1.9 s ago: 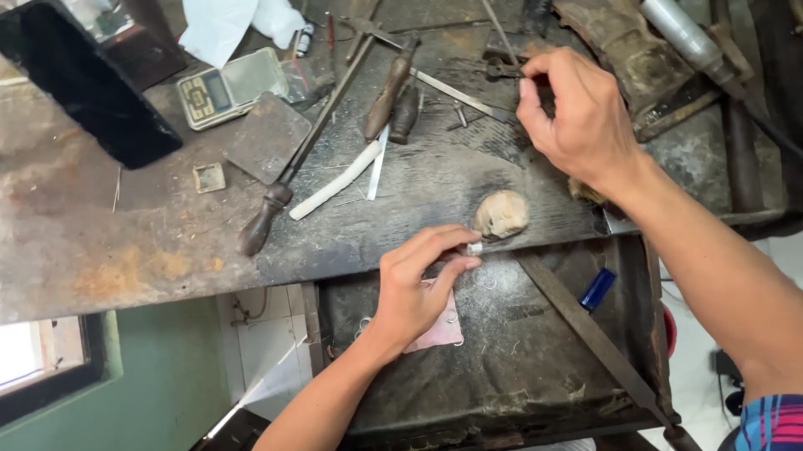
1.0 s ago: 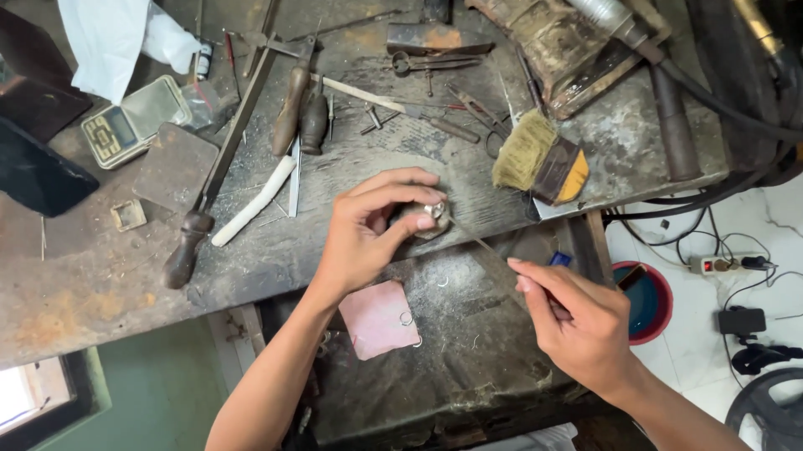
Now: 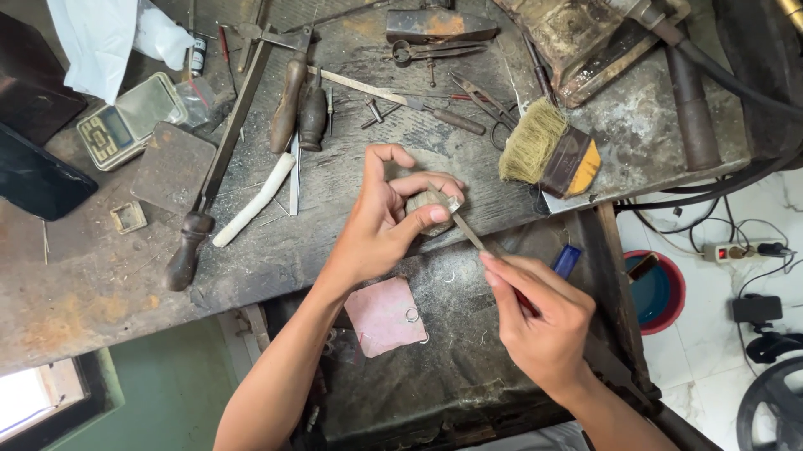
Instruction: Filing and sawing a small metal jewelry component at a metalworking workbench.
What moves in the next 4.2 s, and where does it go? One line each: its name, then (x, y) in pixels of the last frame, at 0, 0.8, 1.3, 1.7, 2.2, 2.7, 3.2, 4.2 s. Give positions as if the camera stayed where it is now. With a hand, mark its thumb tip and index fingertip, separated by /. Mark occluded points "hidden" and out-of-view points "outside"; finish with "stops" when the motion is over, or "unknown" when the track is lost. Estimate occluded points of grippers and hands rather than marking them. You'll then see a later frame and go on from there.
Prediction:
small silver ring: (452, 205) (451, 204) (453, 203) (453, 203) (453, 204) (452, 204) (453, 203) (431, 191)
small metal hand file: (478, 244) (464, 229) (477, 248) (462, 226) (462, 224) (469, 232) (464, 227) (506, 224)
left hand: (444, 206)/(409, 177) (444, 205)/(407, 172) (445, 206)/(405, 175) (444, 205)/(405, 182) (447, 205)/(406, 185) (445, 204)/(403, 188) (449, 205)/(409, 190) (436, 212)/(433, 191)
right hand: (490, 271)/(486, 257) (491, 268)/(477, 254) (507, 289)/(493, 276) (487, 260)/(475, 247) (492, 260)/(480, 244) (497, 267)/(486, 254) (495, 268)/(480, 253) (525, 277)/(536, 250)

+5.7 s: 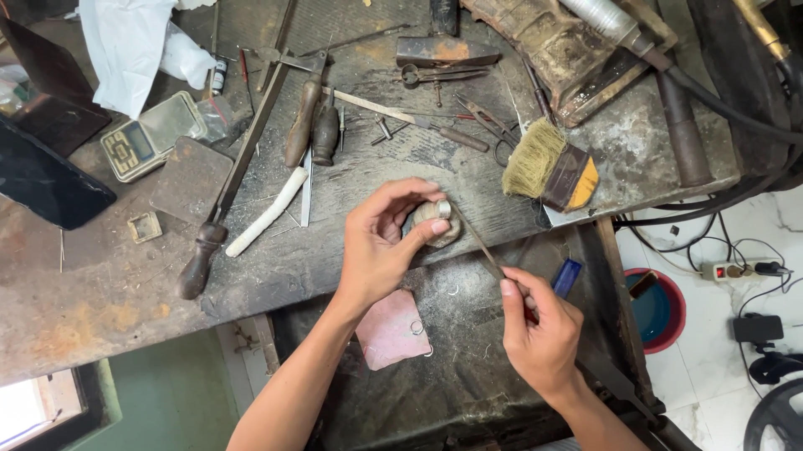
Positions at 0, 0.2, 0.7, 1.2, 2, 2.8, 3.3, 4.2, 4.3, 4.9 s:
small silver ring: (443, 209) (443, 209) (443, 208) (451, 203) (414, 233) stops
small metal hand file: (484, 249) (483, 248) (492, 247) (491, 237) (480, 246) (438, 262) (432, 237) (433, 227) (434, 254) (430, 225)
left hand: (446, 225)/(435, 189) (446, 221)/(445, 201) (450, 220)/(446, 197) (457, 212)/(453, 188) (426, 242)/(404, 213) (414, 233)/(416, 239) (411, 233)/(417, 231) (415, 232)/(417, 236) (410, 232)/(416, 230) (409, 233)/(414, 233)
right hand: (505, 287)/(505, 272) (505, 287)/(504, 272) (506, 286)/(513, 262) (510, 281)/(511, 255) (493, 289)/(500, 259) (453, 309)/(449, 281) (441, 285)/(434, 264) (446, 277)/(432, 262) (443, 294)/(435, 278) (444, 264)/(434, 242)

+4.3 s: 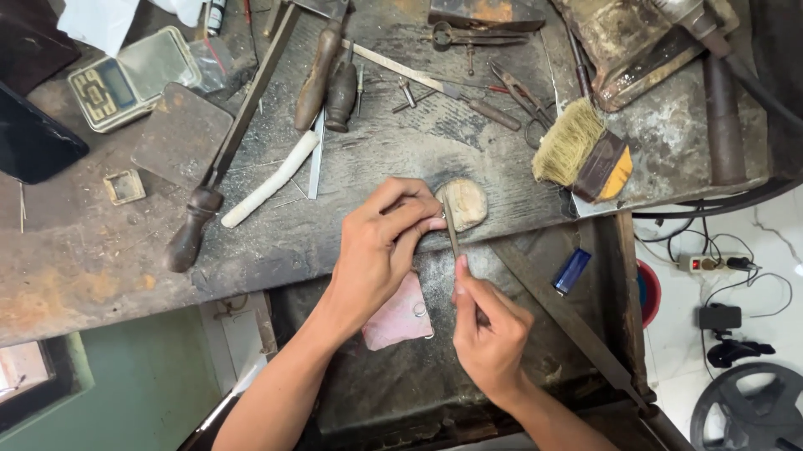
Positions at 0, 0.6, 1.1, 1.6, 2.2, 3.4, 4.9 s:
small metal hand file: (453, 238) (450, 206) (454, 237) (455, 232) (455, 232) (456, 239) (462, 234)
right hand: (460, 281)/(453, 264) (461, 249)/(455, 226) (458, 282)/(455, 262) (458, 277)/(456, 258) (462, 276)/(459, 259) (463, 283)/(460, 265) (483, 277)/(468, 267)

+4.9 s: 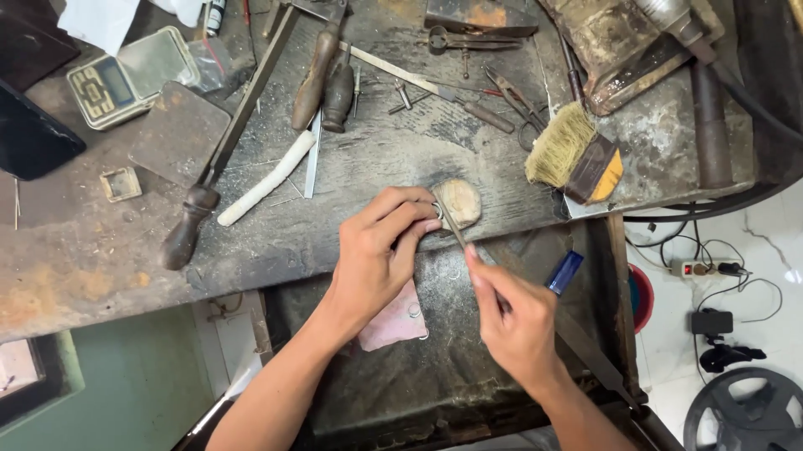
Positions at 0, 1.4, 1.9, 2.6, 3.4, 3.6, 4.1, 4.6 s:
small metal hand file: (457, 233) (463, 235) (452, 237) (449, 231) (450, 227) (446, 219) (449, 241) (449, 231)
right hand: (477, 275)/(462, 266) (470, 280)/(477, 245) (464, 285)/(463, 252) (461, 280)/(457, 255) (461, 274)/(458, 248) (458, 267)/(455, 240) (458, 291)/(453, 269) (454, 274)/(453, 254)

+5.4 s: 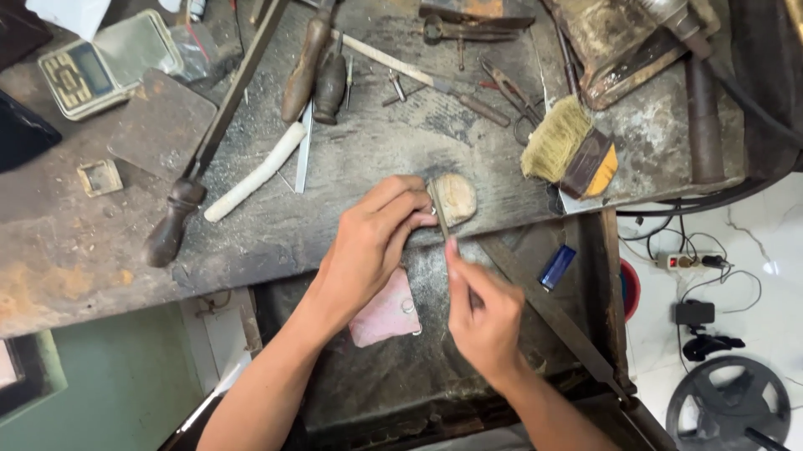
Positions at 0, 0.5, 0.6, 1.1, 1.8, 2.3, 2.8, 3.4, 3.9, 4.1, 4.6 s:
small metal hand file: (443, 225) (441, 208) (447, 231) (446, 229) (448, 236) (444, 215) (440, 204) (446, 220) (440, 200) (448, 225) (438, 198)
left hand: (428, 211)/(431, 210) (427, 210)/(433, 205) (429, 210)/(434, 208) (427, 213)/(431, 209) (425, 212)/(432, 205) (421, 212)/(429, 205) (415, 209)/(428, 210) (412, 208)/(427, 208) (410, 208)/(430, 207) (405, 207)/(430, 204) (437, 225)/(428, 213)
right hand: (448, 269)/(445, 248) (451, 248)/(445, 223) (458, 274)/(449, 258) (455, 276)/(453, 252) (453, 282)/(452, 261) (452, 259)/(447, 239) (456, 246)/(446, 225) (455, 267)/(452, 245) (455, 246)/(447, 226) (460, 269)/(454, 247) (458, 243)/(441, 231)

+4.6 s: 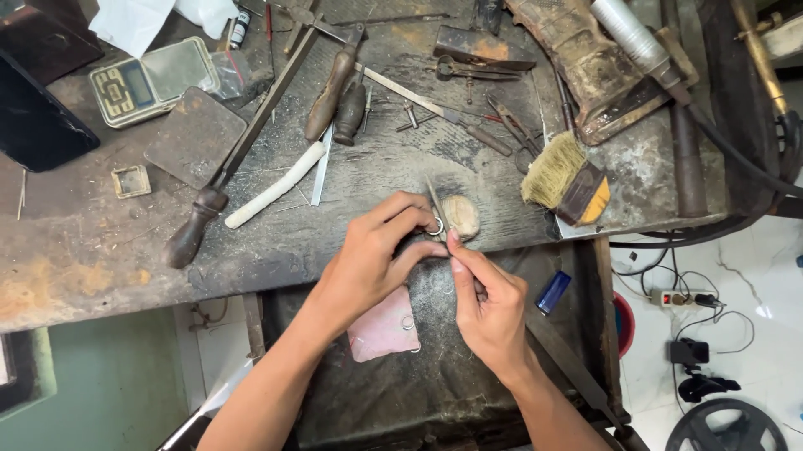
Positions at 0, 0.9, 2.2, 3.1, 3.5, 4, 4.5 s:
small silver ring: (434, 227) (435, 224) (437, 222) (436, 226) (437, 227) (429, 213) (420, 210)
small metal hand file: (443, 218) (448, 258) (453, 241) (442, 219) (449, 235) (475, 212) (478, 217)
left hand: (442, 241)/(434, 229) (426, 224)/(433, 224) (424, 223)/(435, 223) (423, 223)/(437, 222) (424, 222)/(436, 224) (428, 220)/(426, 192) (425, 218)/(424, 202)
right hand: (460, 261)/(444, 248) (451, 304)/(452, 281) (461, 283)/(460, 264) (458, 266)/(452, 245) (461, 281)/(460, 259) (487, 248)/(486, 224) (485, 251)/(488, 226)

